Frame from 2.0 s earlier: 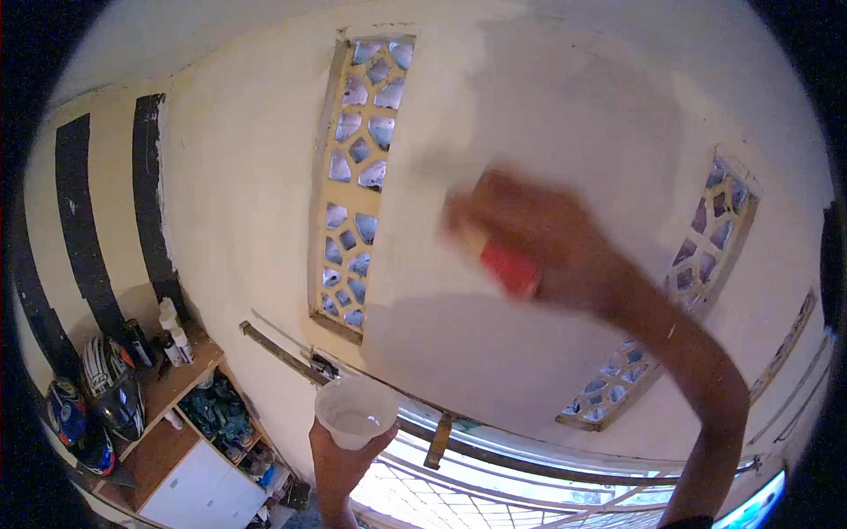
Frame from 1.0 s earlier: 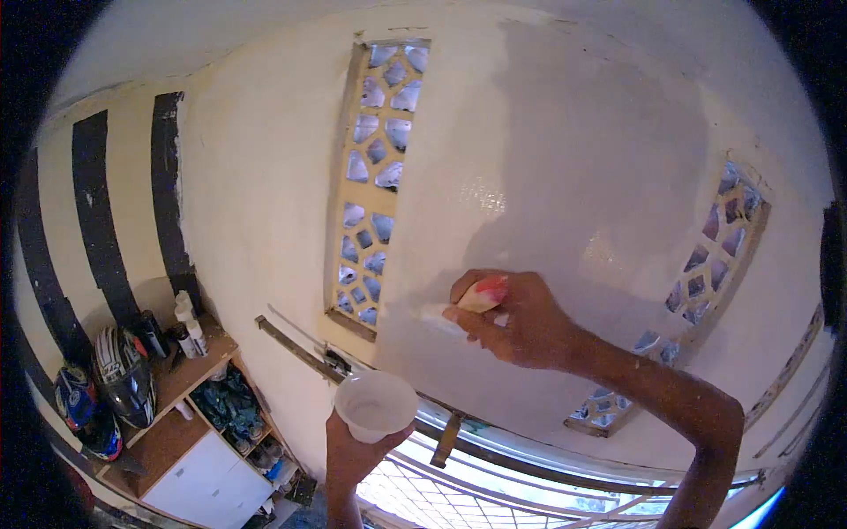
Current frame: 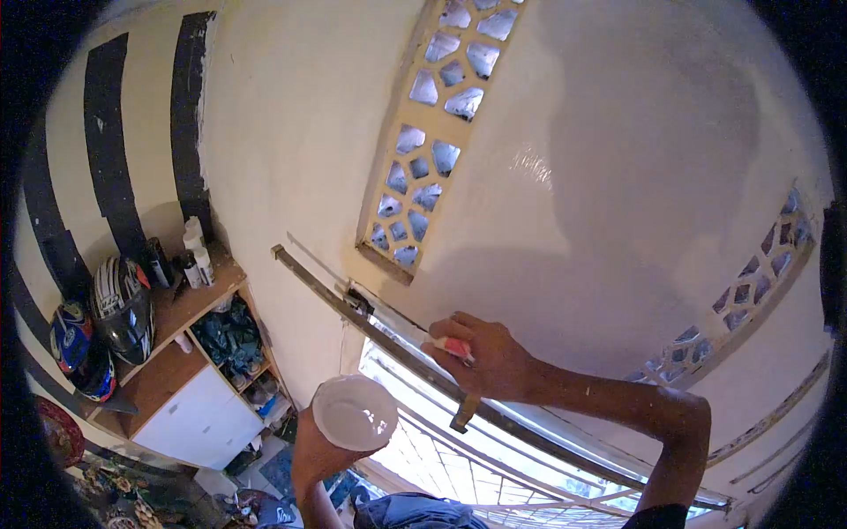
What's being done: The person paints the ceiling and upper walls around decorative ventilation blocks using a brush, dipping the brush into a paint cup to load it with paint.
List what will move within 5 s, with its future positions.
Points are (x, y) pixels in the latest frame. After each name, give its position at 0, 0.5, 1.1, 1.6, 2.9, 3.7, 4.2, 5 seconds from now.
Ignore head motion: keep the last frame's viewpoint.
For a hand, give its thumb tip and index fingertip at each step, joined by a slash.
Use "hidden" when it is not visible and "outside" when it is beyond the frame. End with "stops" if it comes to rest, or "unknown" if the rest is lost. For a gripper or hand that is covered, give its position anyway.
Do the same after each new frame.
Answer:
paintbrush with red-tipped wooden handle: (445, 346) (622, 75) (455, 262) hidden hidden (468, 234) (650, 58) (558, 464)
translucent plastic paint cup: (355, 413) (363, 418) (357, 416) (365, 414) (330, 419) (325, 411) (348, 425) (478, 483)
left hand: (388, 437)/(356, 391) (397, 445)/(373, 405) (391, 443)/(365, 404) (397, 451)/(365, 398) (364, 445)/(326, 405) (358, 438)/(325, 397) (383, 451)/(349, 410) (503, 494)/(475, 458)
right hand: (436, 355)/(432, 336) (574, 85)/(583, 75) (444, 282)/(447, 268) outside outside (458, 236)/(465, 228) (643, 23)/(650, 0) (575, 463)/(582, 460)

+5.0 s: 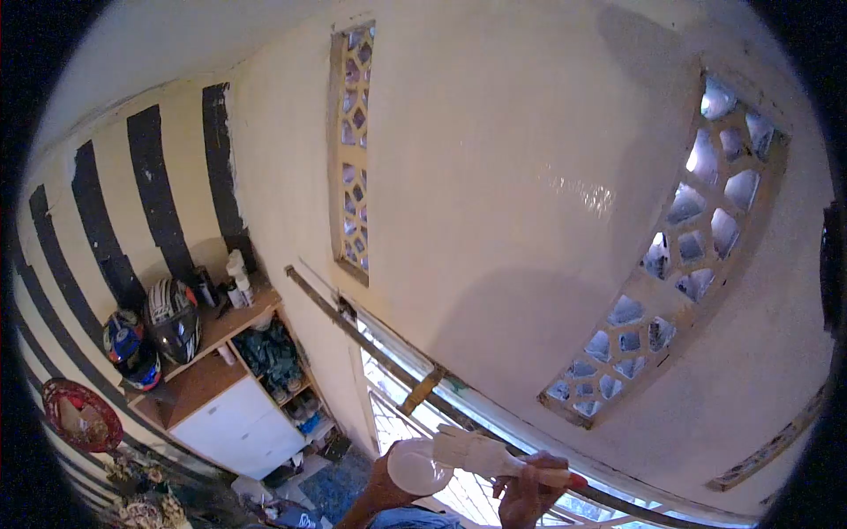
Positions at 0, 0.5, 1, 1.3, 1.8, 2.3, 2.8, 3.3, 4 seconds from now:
paintbrush with red-tipped wooden handle: (500, 462) (508, 483) (528, 505) (530, 508) (528, 510) (519, 513) (510, 514) (461, 515) (467, 508)
translucent plastic paint cup: (417, 467) (446, 483) (477, 500) (485, 505) (486, 509) (483, 509) (475, 511) (450, 509) (441, 506)
left hand: (441, 484)/(418, 443) (467, 499)/(445, 460) (491, 513)/(474, 476) (495, 517)/(482, 481) (496, 517)/(485, 487) (494, 516)/(480, 489) (490, 520)/(472, 491) (472, 524)/(455, 488) (459, 509)/(455, 488)
right hand: (520, 464)/(532, 462) (531, 480)/(539, 479) (547, 500)/(551, 509) (542, 500)/(550, 510) (535, 500)/(537, 508) (517, 509)/(522, 508) (503, 519)/(512, 505) outside outside

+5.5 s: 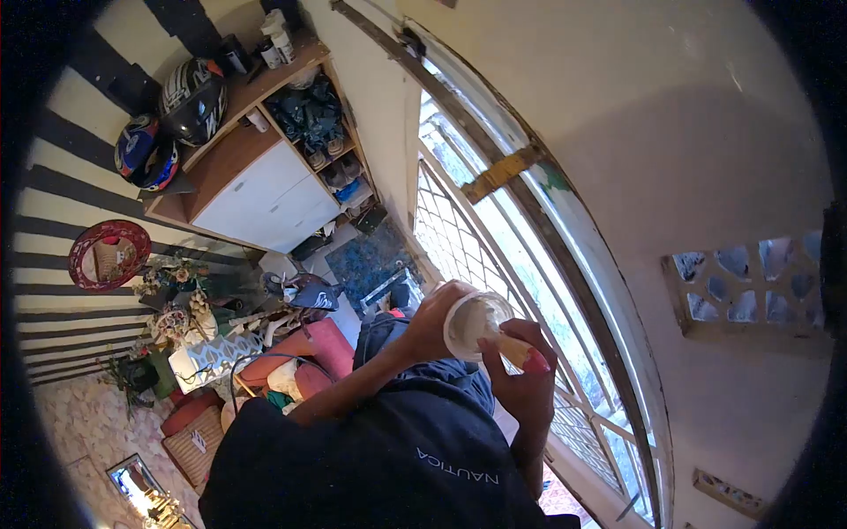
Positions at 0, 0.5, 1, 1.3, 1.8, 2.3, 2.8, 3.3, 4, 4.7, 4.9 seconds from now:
paintbrush with red-tipped wooden handle: (496, 341) (465, 308) (451, 301) (456, 301) (463, 310) (453, 285) (452, 214) (476, 61) outside (465, 15) outside
translucent plastic paint cup: (475, 325) (444, 298) (432, 295) (436, 294) (451, 299) (437, 275) (409, 194) (408, 84) (410, 69) (381, 105) (394, 114)
left hand: (486, 344)/(480, 298) (461, 321)/(449, 276) (448, 314)/(432, 269) (449, 315)/(435, 266) (458, 316)/(450, 271) (447, 299)/(436, 249) (435, 236)/(412, 159) (448, 120)/(407, 53) (444, 95)/(406, 51) (412, 131)/(376, 86) (424, 142)/(388, 94)
right hand: (483, 344)/(503, 328) (712, 520)/outside outside outside/(499, 499) (448, 313)/(463, 312) (443, 282)/(455, 288) (451, 227)/(455, 213) (469, 74)/(472, 65) outside (446, 19)/(470, 10) outside

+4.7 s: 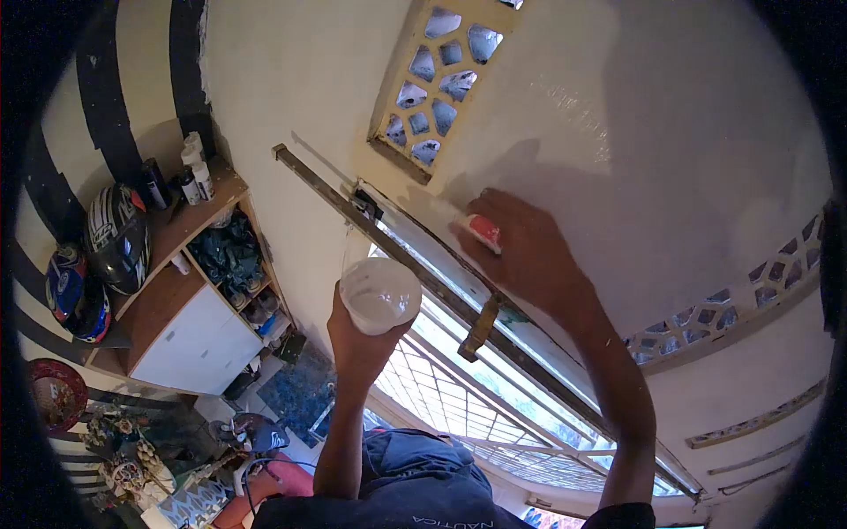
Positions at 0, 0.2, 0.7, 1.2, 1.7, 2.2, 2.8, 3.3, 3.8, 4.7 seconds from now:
paintbrush with red-tipped wooden handle: (474, 226) (536, 159) (519, 171) (498, 170) outside (524, 85) (516, 74) hidden outside hidden
translucent plastic paint cup: (380, 295) (393, 302) (388, 304) (391, 312) (388, 308) (380, 312) (377, 316) (377, 317) (391, 317) (398, 320)
left hand: (414, 316)/(371, 275) (424, 323)/(383, 282) (422, 323)/(380, 285) (423, 332)/(381, 288) (420, 327)/(379, 289) (414, 331)/(369, 290) (413, 336)/(368, 294) (411, 337)/(367, 297) (424, 339)/(382, 294) (430, 340)/(389, 300)
right hand: (460, 232)/(475, 218) (518, 167)/(536, 154) (501, 178)/(517, 162) (471, 167)/(490, 163) (603, 3)/outside (508, 102)/(530, 87) (498, 87)/(519, 81) unknown

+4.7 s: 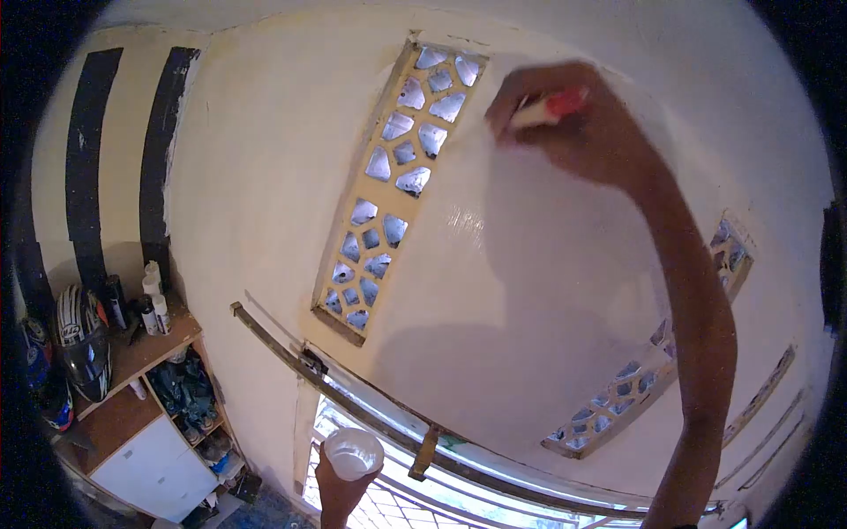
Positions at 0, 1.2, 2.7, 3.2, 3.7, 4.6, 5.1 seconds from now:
paintbrush with red-tipped wooden handle: (527, 116) (507, 239) (414, 355) (408, 323) (463, 258) (449, 232) (464, 296)
translucent plastic paint cup: (353, 454) (350, 455) (337, 469) (332, 471) stops
left hand: (383, 467)/(343, 438) (380, 468)/(341, 439) (365, 482)/(326, 456) (359, 483)/(322, 457) (357, 485)/(314, 460) (364, 485)/(326, 459) (362, 487)/(324, 463)
right hand: (514, 139)/(515, 132) (493, 250)/(498, 236) (410, 368)/(404, 365) (390, 354)/(396, 345) (446, 269)/(450, 264) (397, 239)/(419, 242) (446, 313)/(449, 312)

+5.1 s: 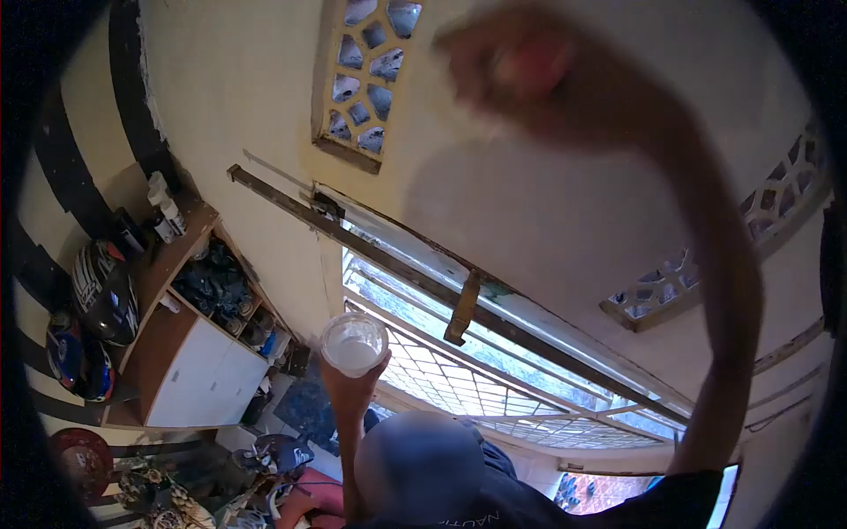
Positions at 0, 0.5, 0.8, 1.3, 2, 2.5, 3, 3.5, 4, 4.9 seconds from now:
paintbrush with red-tipped wooden handle: (513, 69) (474, 263) (569, 94) (459, 121) (510, 350) (517, 406) (580, 398) (538, 395) (576, 413) (591, 421)
translucent plastic paint cup: (355, 344) (359, 348) (363, 344) (385, 340) (374, 342) (435, 400) (515, 400) (521, 412) (525, 414) (543, 420)
left hand: (390, 357)/(346, 331) (397, 361)/(348, 331) (397, 357)/(350, 329) (420, 354)/(375, 320) (413, 355)/(365, 323) (456, 422)/(439, 383) (520, 415)/(515, 379) (529, 427)/(515, 396) (536, 428)/(521, 398) (552, 428)/(536, 400)
right hand: (487, 96)/(492, 93) (438, 245)/(405, 227) (537, 111)/(557, 106) (417, 132)/(419, 130) unknown

